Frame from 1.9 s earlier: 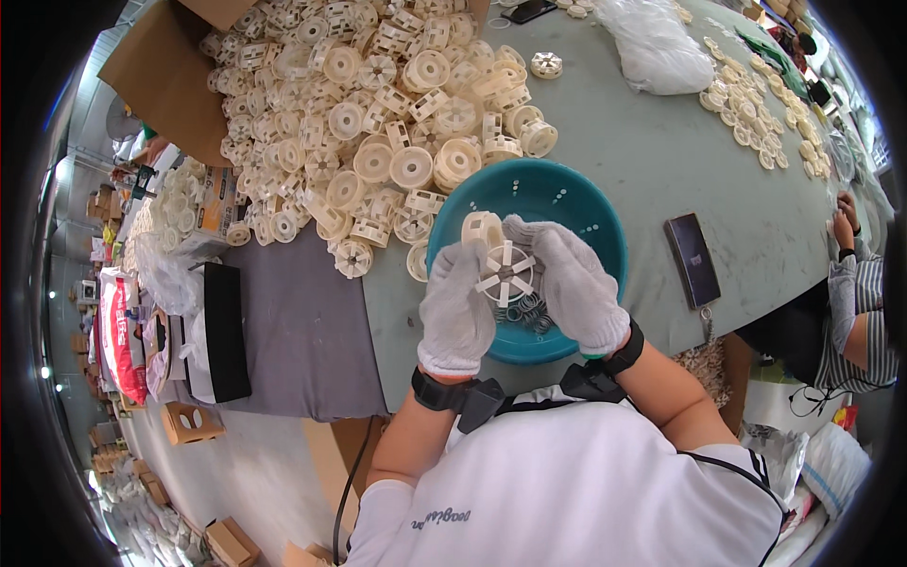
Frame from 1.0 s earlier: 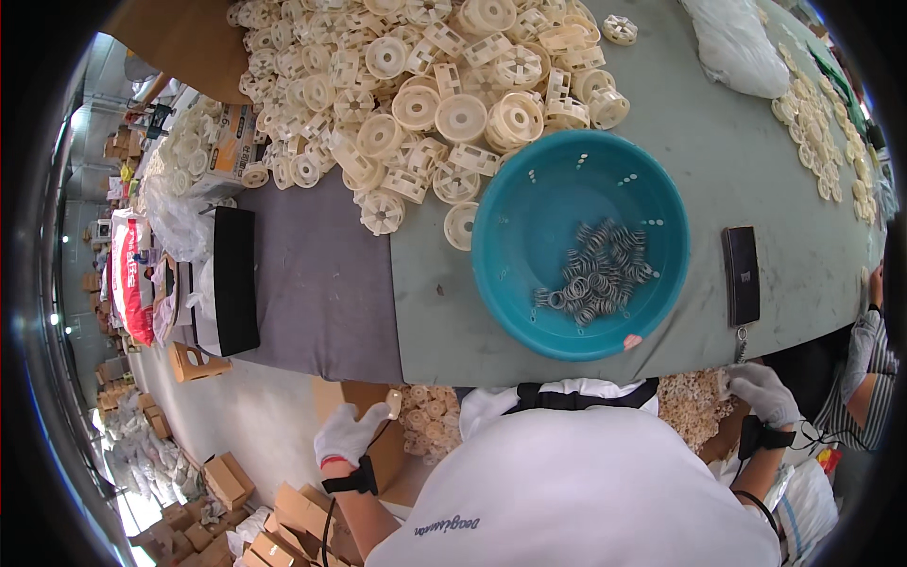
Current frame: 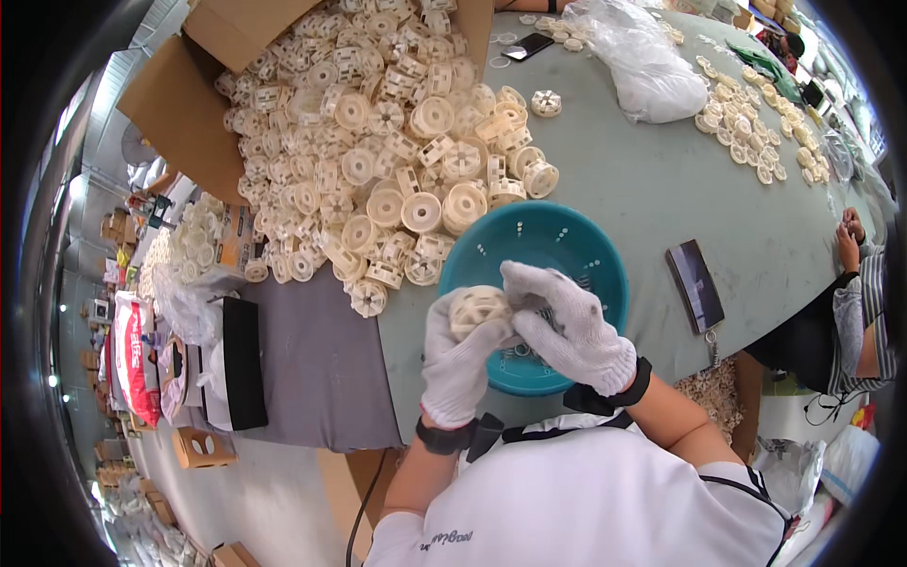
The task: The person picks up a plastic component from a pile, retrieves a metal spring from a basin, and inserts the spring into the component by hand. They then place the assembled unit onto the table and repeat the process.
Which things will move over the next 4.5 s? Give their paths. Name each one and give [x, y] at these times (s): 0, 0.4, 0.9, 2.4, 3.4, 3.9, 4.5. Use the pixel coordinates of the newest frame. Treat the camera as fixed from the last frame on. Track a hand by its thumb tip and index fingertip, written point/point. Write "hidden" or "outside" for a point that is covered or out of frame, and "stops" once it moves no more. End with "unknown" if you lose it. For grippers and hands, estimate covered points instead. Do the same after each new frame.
cream round plastic housing: [479, 312] [493, 325] [507, 311] [424, 340] hidden hidden hidden
white spoked plastic insert: [483, 305] [498, 314] [510, 325] [624, 268] hidden hidden hidden
cream round plastic housing: [368, 298] [368, 298] [368, 298] [368, 298] [354, 331] [517, 325] [518, 317]
white spoked plastic insert: hidden hidden hidden hidden [355, 330] [522, 320] [526, 333]
left hand: [494, 323]/[473, 298] [505, 330]/[483, 308] [476, 316]/[496, 308] [408, 351]/[413, 329] [376, 321]/[340, 320] [536, 341]/[511, 301] [517, 328]/[510, 312]
right hand: [525, 315]/[512, 271] [524, 327]/[512, 297] [526, 317]/[511, 304] [652, 258]/[644, 233] [580, 346]/[565, 334] [552, 327]/[541, 299] [521, 344]/[522, 333]

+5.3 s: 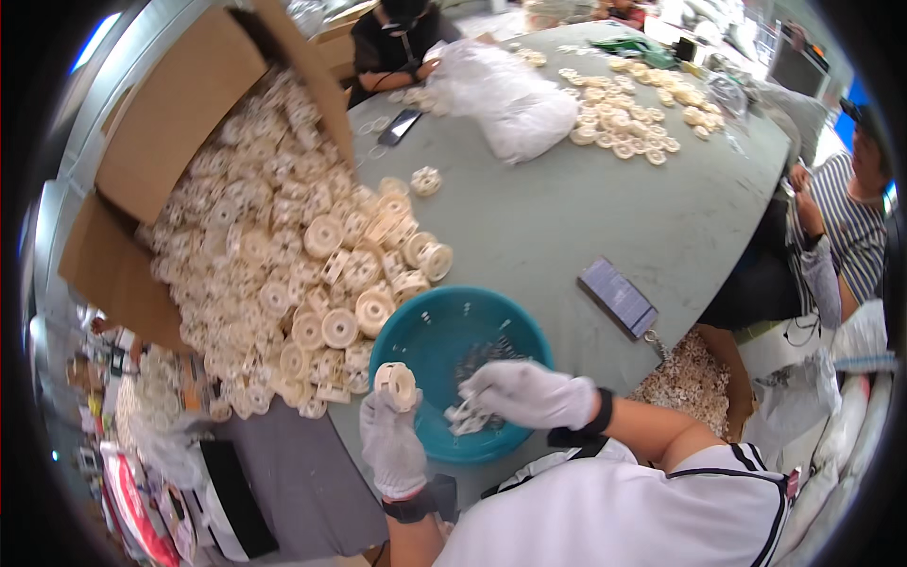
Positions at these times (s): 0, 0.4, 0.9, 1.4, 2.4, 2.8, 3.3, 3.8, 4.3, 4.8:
cream round plastic housing: [395, 386] [381, 556] hidden hidden hidden hidden hidden hidden hidden hidden
white spoked plastic insert: [466, 414] [669, 372] hidden hidden hidden hidden hidden hidden hidden hidden
left hand: [382, 403]/[392, 399] [364, 549]/[371, 545] [388, 428]/[361, 421] [417, 431]/[416, 417] [401, 434]/[397, 432] [387, 444]/[378, 438] [403, 439]/[394, 440] [401, 420]/[392, 418] [410, 405]/[400, 405] [411, 405]/[392, 395]
right hand: [485, 391]/[479, 391] [685, 361]/[684, 353] [498, 290]/[491, 266] [477, 218]/[479, 201] [448, 134]/[448, 124] [435, 126]/[441, 116] [449, 130]/[447, 125] [460, 174]/[464, 177] [510, 223]/[499, 214] [509, 252]/[498, 240]

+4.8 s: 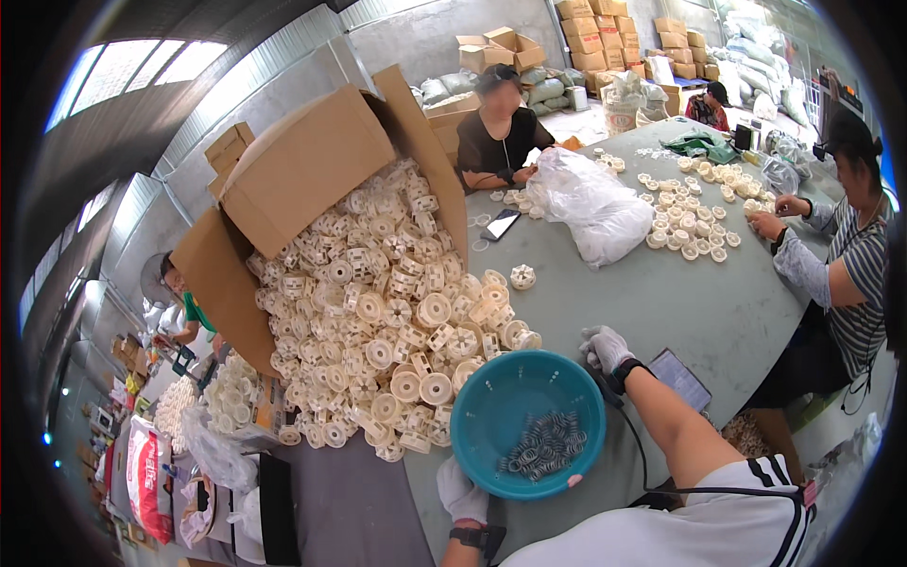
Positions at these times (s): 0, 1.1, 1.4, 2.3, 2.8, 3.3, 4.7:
left hand: [484, 467]/[469, 455] [489, 475]/[476, 465] [489, 476]/[472, 463] [489, 475]/[476, 466] [487, 471]/[474, 466] [483, 467]/[476, 467] [460, 465]/[458, 459]
right hand: [592, 344]/[584, 334] [595, 350]/[582, 345] [587, 348]/[577, 349] [595, 355]/[586, 345] [585, 329]/[577, 318] [586, 339]/[579, 328] [573, 344]/[564, 336]

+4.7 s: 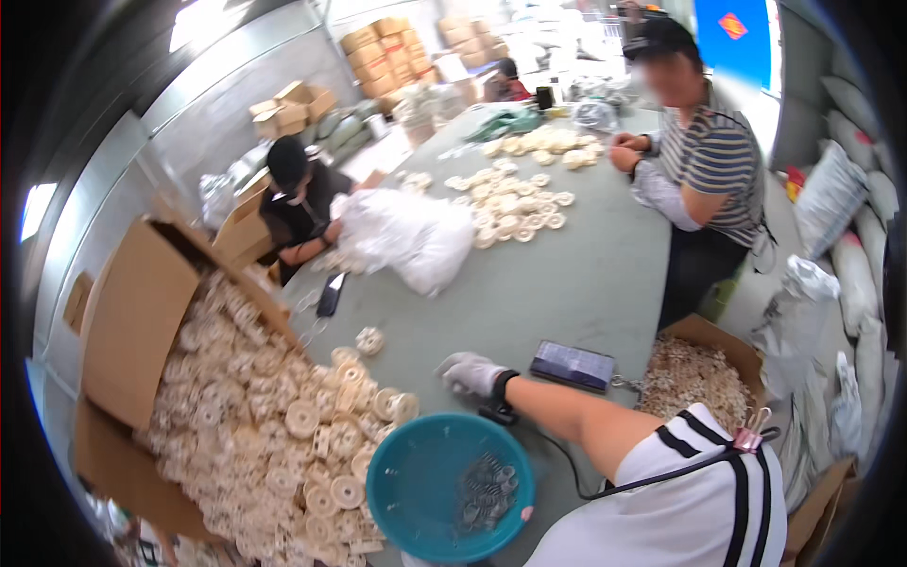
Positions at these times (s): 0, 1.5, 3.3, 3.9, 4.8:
teal plastic basin of springs: [451, 488] [451, 488] [451, 488] [454, 465] [456, 512]
left hand: [420, 537]/[415, 530] [428, 528]/[427, 529] [458, 530]/[438, 523] [436, 535]/[425, 532] [367, 533]/[362, 517]
right hand: [452, 377]/[441, 373] [457, 369]/[446, 369] [374, 269]/[376, 282] [477, 375]/[493, 387] [503, 458]/[480, 417]

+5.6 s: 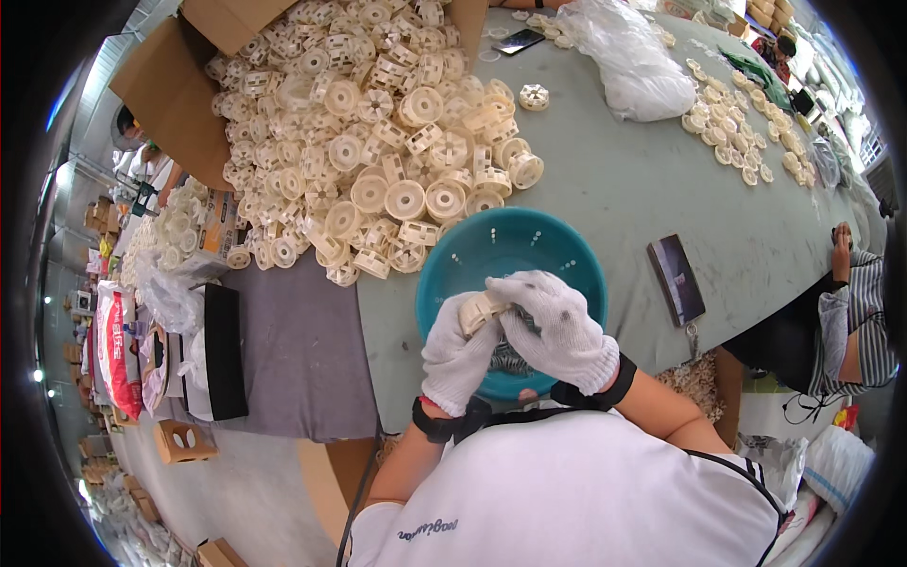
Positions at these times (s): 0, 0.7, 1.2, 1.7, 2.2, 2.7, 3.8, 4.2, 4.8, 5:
cream round plastic housing: [479, 313] [457, 301] hidden hidden hidden hidden hidden hidden hidden hidden
white spoked plastic insert: [493, 303] [535, 306] hidden hidden hidden hidden hidden hidden hidden hidden
cream round plastic housing: [371, 264] [371, 264] [371, 264] [365, 291] [465, 287] [492, 300] [375, 460] hidden hidden hidden
white spoked plastic insert: hidden hidden hidden hidden [475, 281] [508, 292] hidden hidden hidden hidden
cream round plastic housing: [405, 255] [405, 255] [405, 255] [405, 255] [405, 255] [405, 255] [405, 255] [398, 249] [434, 295] [477, 305]
white spoked plastic insert: hidden hidden hidden hidden hidden hidden hidden hidden [438, 299] [479, 302]
left hand: [495, 318]/[482, 298] [456, 316]/[461, 319] [356, 374]/[333, 365] [357, 292]/[347, 275] [485, 298]/[455, 256] [490, 313]/[473, 275] [347, 450]/[325, 444] [428, 265]/[417, 253] [394, 303]/[425, 274] [488, 329]/[477, 289]
right hand: [514, 313]/[496, 283] [554, 297]/[544, 289] [721, 313]/[717, 292] [535, 330]/[518, 309] [507, 293]/[480, 258] [531, 267]/[513, 251] [721, 362]/[724, 349] [566, 310]/[551, 277] [565, 300]/[556, 258] [520, 322]/[500, 284]

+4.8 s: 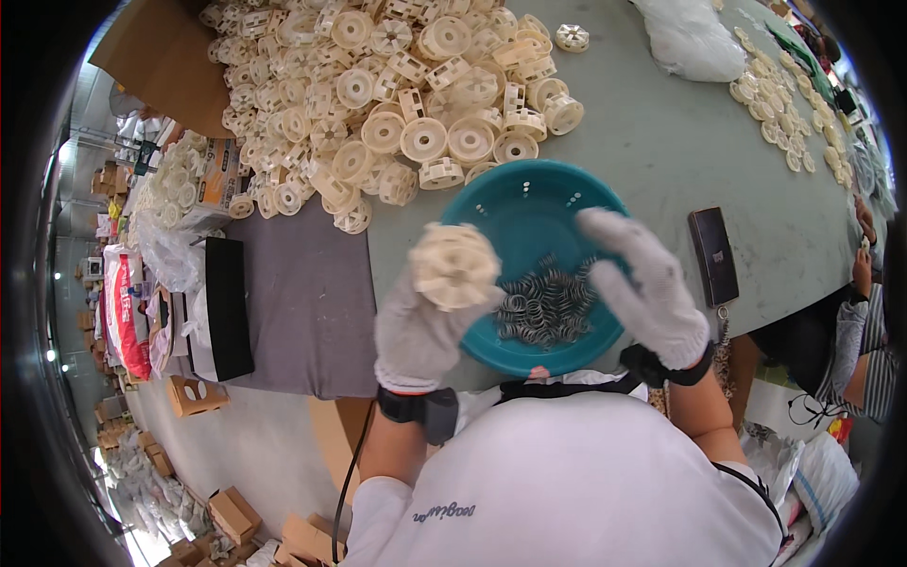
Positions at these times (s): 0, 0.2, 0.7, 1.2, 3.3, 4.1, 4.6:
cream round plastic housing: [455, 265] [506, 279] [544, 294] [540, 296] [374, 407] hidden hidden
white spoked plastic insert: [456, 261] [504, 268] [550, 232] [747, 352] hidden hidden hidden
cream round plastic housing: hidden hidden hidden hidden [326, 191] [350, 216] [497, 283]
left hand: [405, 266]/[443, 230] [514, 301]/[502, 250] [536, 321]/[518, 260] [506, 313]/[504, 261] [372, 407]/[381, 400] [351, 229]/[344, 209] [508, 288]/[489, 263]
right hand: [603, 273]/[597, 224] [550, 294]/[531, 249] [561, 272]/[561, 258] [755, 360]/[755, 360] [731, 329]/[719, 289] [605, 320]/[594, 289] [529, 294]/[513, 246]

